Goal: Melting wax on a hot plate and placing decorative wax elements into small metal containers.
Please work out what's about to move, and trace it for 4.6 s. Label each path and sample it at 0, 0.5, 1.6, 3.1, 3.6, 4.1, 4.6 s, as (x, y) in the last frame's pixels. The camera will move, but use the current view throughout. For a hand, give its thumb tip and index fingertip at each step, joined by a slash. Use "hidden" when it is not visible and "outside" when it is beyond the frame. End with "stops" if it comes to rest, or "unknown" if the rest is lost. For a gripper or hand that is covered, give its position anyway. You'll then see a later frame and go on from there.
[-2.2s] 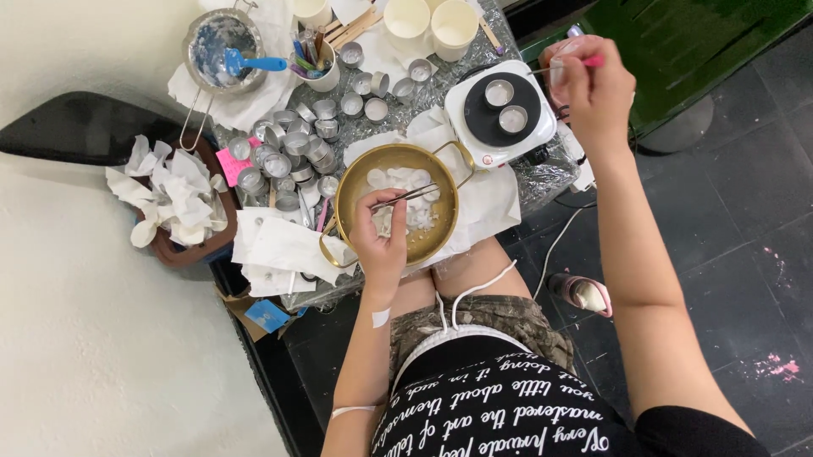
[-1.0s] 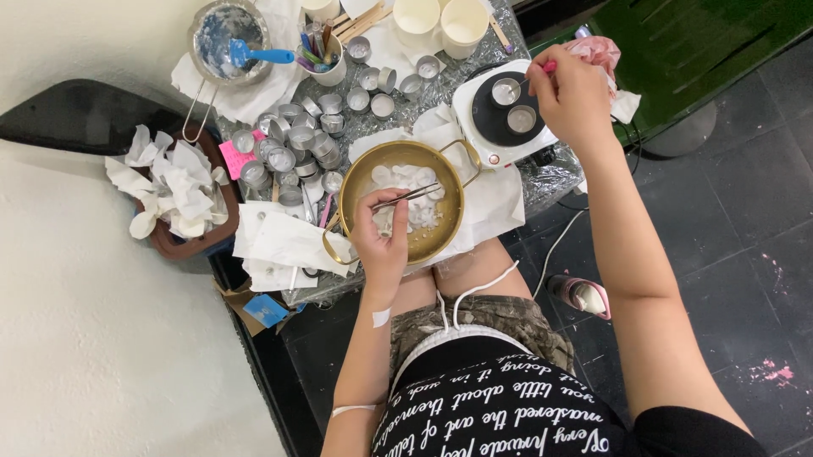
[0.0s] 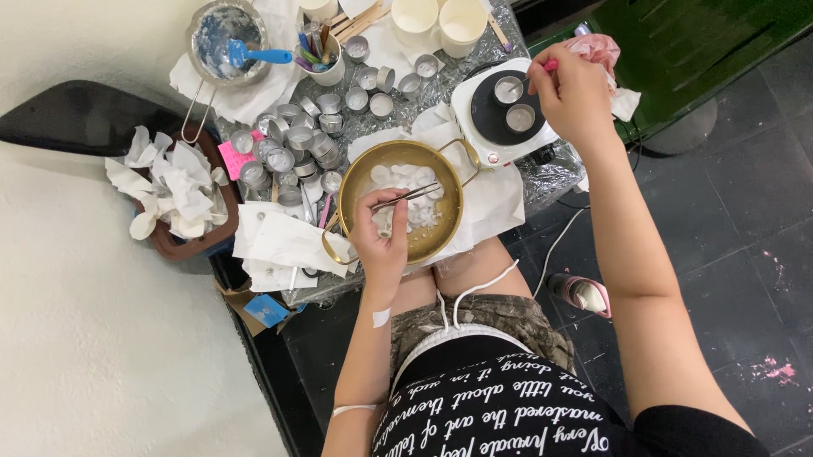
metal tweezers: (406, 196) (406, 196) (408, 196) hidden (480, 106) hidden hidden
pink-handled metal pick: (535, 77) (549, 104) (539, 111) (596, 98) (610, 143) (606, 145) (598, 148)
left hand: (403, 202)/(394, 196) (404, 201)/(395, 195) (405, 203)/(395, 196) (430, 167)/(426, 158) (482, 115)/(480, 100) (489, 109)/(492, 96) (488, 108)/(503, 96)
right hand: (535, 67)/(536, 70) (549, 94)/(551, 101) (544, 100)/(544, 105) (605, 90)/(598, 94) (638, 138)/(620, 144) (637, 139)/(617, 147) (629, 141)/(610, 149)

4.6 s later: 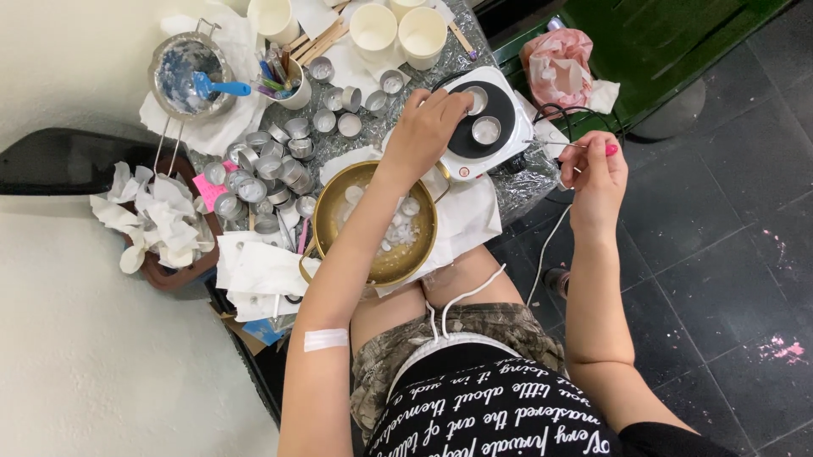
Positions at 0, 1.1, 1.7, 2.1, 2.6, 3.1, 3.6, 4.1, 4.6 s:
metal tweezers: hidden (361, 191) (355, 207) (355, 204) (356, 195) (352, 192) (343, 189) stops
pink-handled metal pick: (572, 145) (508, 166) (450, 192) (445, 193) (445, 195) (446, 196) (447, 198) stops
small aluminium tealight cup: (473, 99) (374, 182) (381, 202) (380, 198) (382, 190) (380, 185) (367, 178) stops
left hand: (454, 115)/(467, 103) (366, 194)/(360, 185) (354, 212)/(339, 205) (352, 210)/(339, 203) (349, 201)/(344, 194) (345, 198)/(341, 193) (336, 197)/(336, 194) stops
right hand: (602, 136)/(585, 145) (528, 154)/(515, 164) (470, 180)/(461, 189) (464, 181)/(454, 189) (463, 182)/(454, 192) stops

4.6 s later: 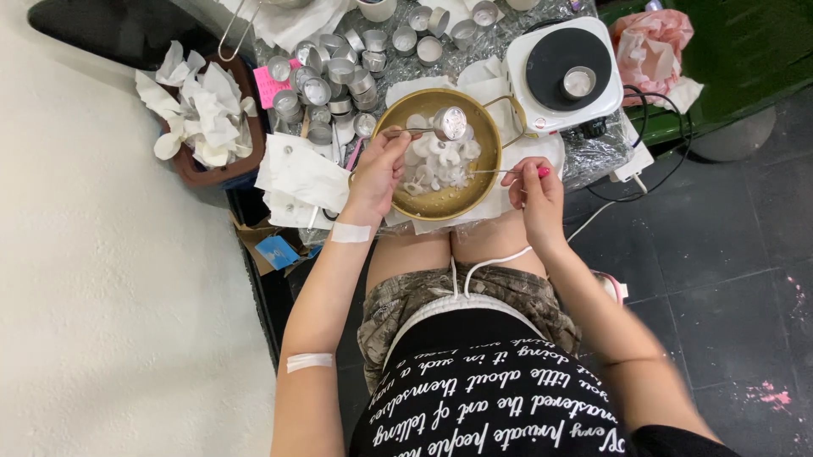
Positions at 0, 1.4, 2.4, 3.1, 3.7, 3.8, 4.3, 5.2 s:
metal tweezers: (415, 129) (404, 138) (404, 139) (404, 138) (405, 140) (405, 139) (407, 138) (386, 55)
pink-handled metal pick: (508, 171) (533, 163) (549, 163) (542, 157) (537, 155) (529, 158) (540, 158) (523, 172)
small aluminium tealight cup: (451, 123) (441, 132) (439, 137) (439, 137) (439, 138) (439, 138) (436, 136) (411, 61)
left hand: (404, 136)/(402, 130) (398, 142)/(392, 136) (400, 143)/(394, 135) (400, 143)/(394, 135) (400, 144)/(395, 135) (401, 144)/(395, 135) (401, 143)/(393, 134) (387, 59)/(373, 46)
right hand: (533, 162)/(519, 170) (550, 158)/(546, 161) (574, 161)/(568, 163) (576, 144)/(549, 157) (558, 146)/(535, 156) (558, 149)/(536, 160) (571, 150)/(548, 162) (557, 162)/(535, 175)

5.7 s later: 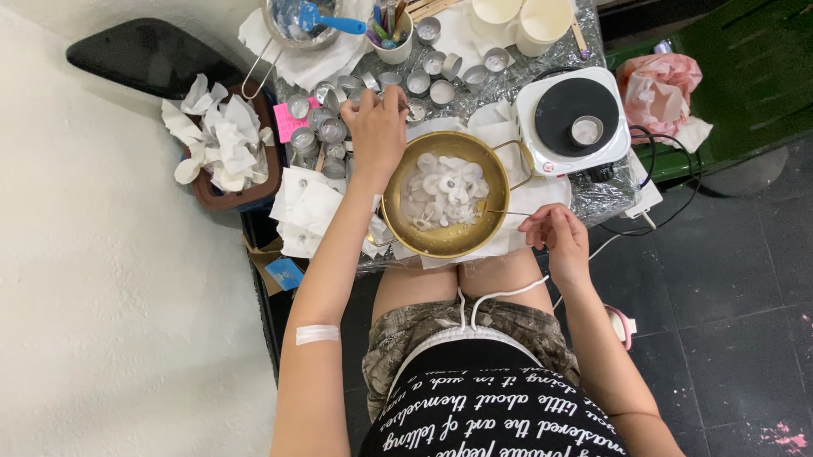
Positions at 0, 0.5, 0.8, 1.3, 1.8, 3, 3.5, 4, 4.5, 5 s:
metal tweezers: (387, 156) (383, 211) (398, 239) (401, 239) (406, 240) stops
pink-handled metal pick: (526, 215) (640, 146) (624, 136) (608, 130) (616, 142) (608, 135) (625, 132) (616, 129) (606, 134) (619, 134)
left hand: (405, 112)/(402, 101) (405, 212)/(392, 205) (405, 244)/(392, 238) (407, 246)/(395, 239) (412, 247)/(400, 239) stops
right hand: (558, 207)/(537, 218) (673, 146)/(652, 157) (642, 121)/(630, 134) (624, 117)/(615, 132) (631, 130)/(623, 141) (621, 124)/(615, 135) (639, 117)/(630, 128) (627, 115)/(620, 125) (616, 123)/(611, 135) (631, 122)/(626, 127)

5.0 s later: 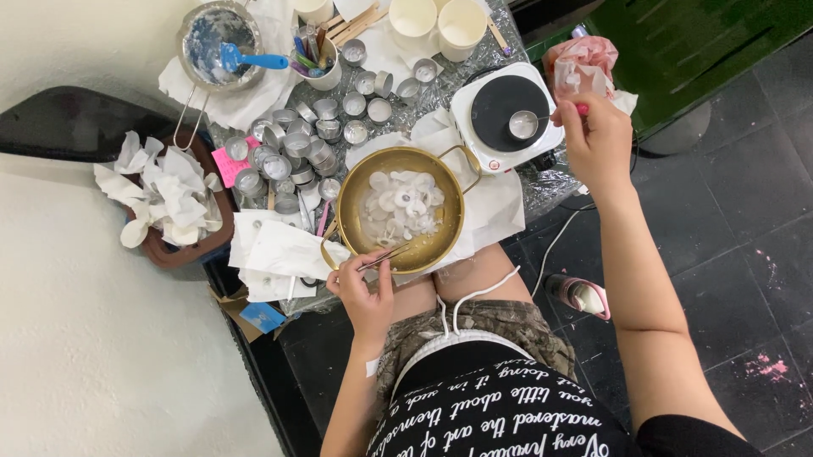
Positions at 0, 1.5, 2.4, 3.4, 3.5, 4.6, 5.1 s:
right hand: (563, 103)/(560, 108) (568, 100)/(565, 110) (578, 110)/(571, 120) (574, 108)/(567, 117) (568, 112)/(563, 121) (554, 109)/(549, 118) (563, 108)/(559, 115)

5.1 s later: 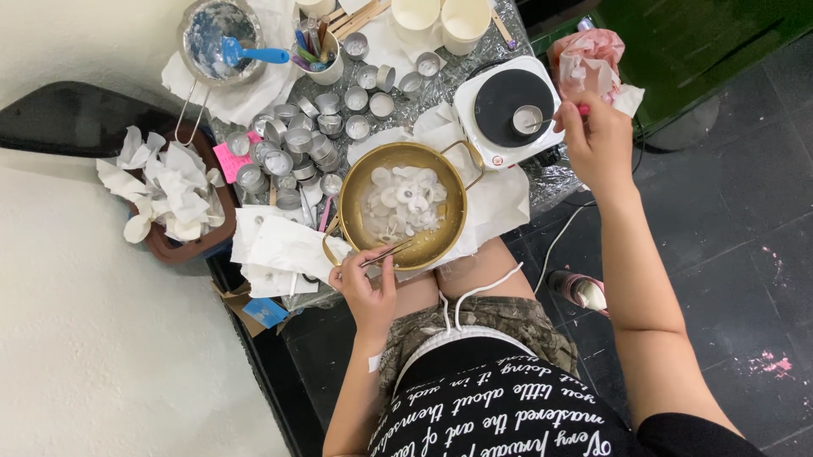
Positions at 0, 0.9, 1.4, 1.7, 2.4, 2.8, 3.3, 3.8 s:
metal tweezers: (385, 255) hidden hidden hidden hidden hidden (371, 193) (369, 187)
pink-handled metal pick: (556, 118) (589, 135) (590, 148) (588, 147) (583, 150) (570, 154) (493, 182) (487, 188)
small aluminium tealight cup: (527, 119) (527, 119) (527, 119) (526, 121) (524, 124) (494, 144) (402, 191) (400, 184)
left hand: (391, 258)/(376, 255) (441, 203)/(433, 194) (507, 145)/(508, 135) (509, 144)/(516, 128) (509, 145)/(524, 131) (477, 166)/(479, 154) (372, 197)/(357, 189) (365, 188)/(357, 182)
right hand: (566, 102)/(562, 110) (613, 127)/(602, 137) (624, 140)/(604, 151) (623, 139)/(601, 150) (617, 139)/(595, 150) (603, 141)/(581, 154) (521, 164)/(506, 178) (512, 172)/(498, 185)

